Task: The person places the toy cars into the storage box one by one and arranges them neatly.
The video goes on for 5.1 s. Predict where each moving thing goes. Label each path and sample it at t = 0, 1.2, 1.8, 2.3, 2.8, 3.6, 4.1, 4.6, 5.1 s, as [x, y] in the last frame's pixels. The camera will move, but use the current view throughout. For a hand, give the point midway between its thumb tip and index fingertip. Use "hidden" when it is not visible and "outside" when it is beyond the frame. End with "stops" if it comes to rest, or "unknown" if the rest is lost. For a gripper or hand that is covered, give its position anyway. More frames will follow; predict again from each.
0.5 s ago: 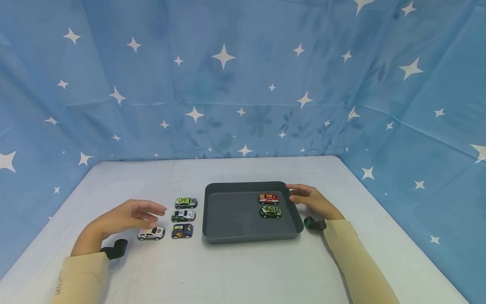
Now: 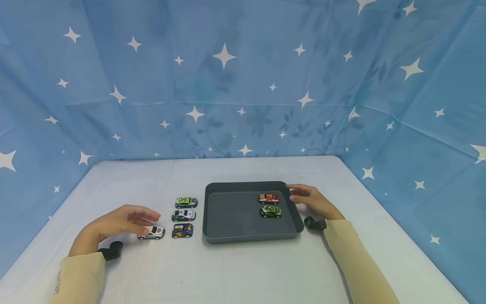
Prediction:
white and pink toy car: [151, 232] [153, 232] [154, 230] [156, 223] [164, 217] [180, 213] [194, 216] [206, 216] [217, 214]
left hand: [156, 226] [153, 232] [153, 232] [157, 225] [168, 219] [184, 215] [197, 218] [209, 219] [220, 217]

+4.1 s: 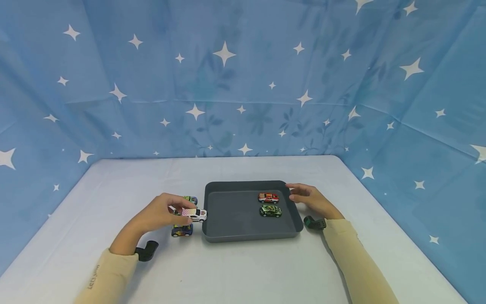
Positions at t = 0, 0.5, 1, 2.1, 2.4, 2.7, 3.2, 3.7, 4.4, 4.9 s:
white and pink toy car: [194, 215] [205, 215] [216, 213] [240, 216] [245, 217] [250, 217] [260, 217] [269, 218] [272, 221] [274, 223]
left hand: [197, 217] [209, 218] [220, 216] [242, 218] [248, 218] [253, 219] [264, 220] [272, 220] [275, 222] [277, 225]

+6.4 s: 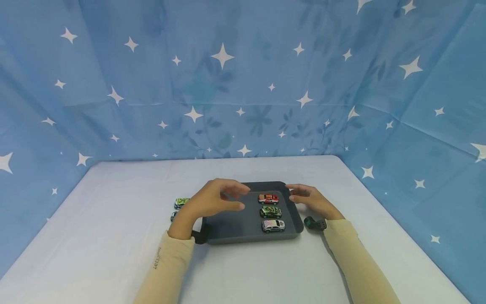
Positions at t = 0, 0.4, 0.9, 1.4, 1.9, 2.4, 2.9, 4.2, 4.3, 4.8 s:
lime green and silver toy car: [182, 203] [182, 203] [182, 203] [182, 203] [182, 203] [182, 203] [186, 203] [187, 190] [188, 189] [197, 187]
left hand: [249, 200] [236, 195] [208, 185] [190, 183] [184, 190] [182, 199] [184, 203] [186, 192] [188, 191] [196, 189]

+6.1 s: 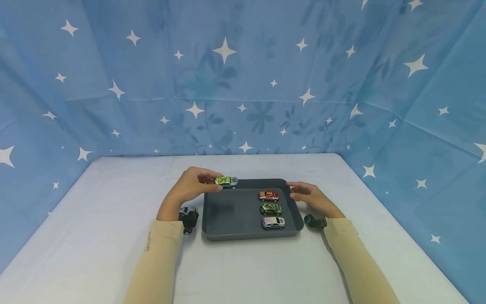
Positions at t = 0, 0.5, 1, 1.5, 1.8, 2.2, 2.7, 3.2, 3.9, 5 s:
lime green and silver toy car: [226, 182] [237, 179] [242, 182] [241, 189] [240, 194] stops
left hand: [225, 183] [235, 181] [241, 183] [241, 190] [239, 194] [239, 197] [240, 197] [239, 196] [235, 195] [197, 192]

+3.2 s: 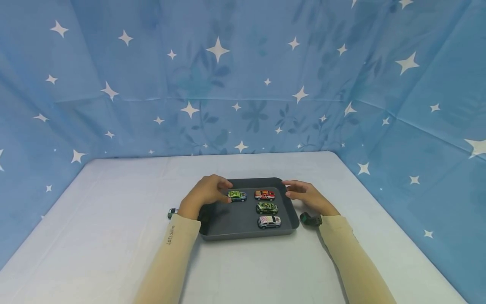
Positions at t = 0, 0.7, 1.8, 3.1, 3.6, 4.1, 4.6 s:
left hand: [234, 195] [230, 194] [192, 192] [179, 209] [179, 214] stops

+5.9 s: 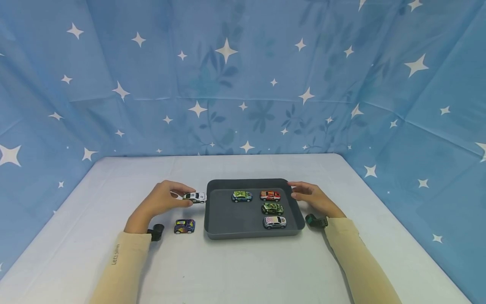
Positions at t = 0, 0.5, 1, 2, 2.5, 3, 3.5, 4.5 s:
white and dark green toy car: [194, 198] [205, 197] [215, 200] [235, 195] [241, 196] [243, 202] [243, 206] [243, 208]
left hand: [196, 199] [206, 201] [216, 201] [235, 198] [242, 199] [243, 203] [245, 209] [246, 204]

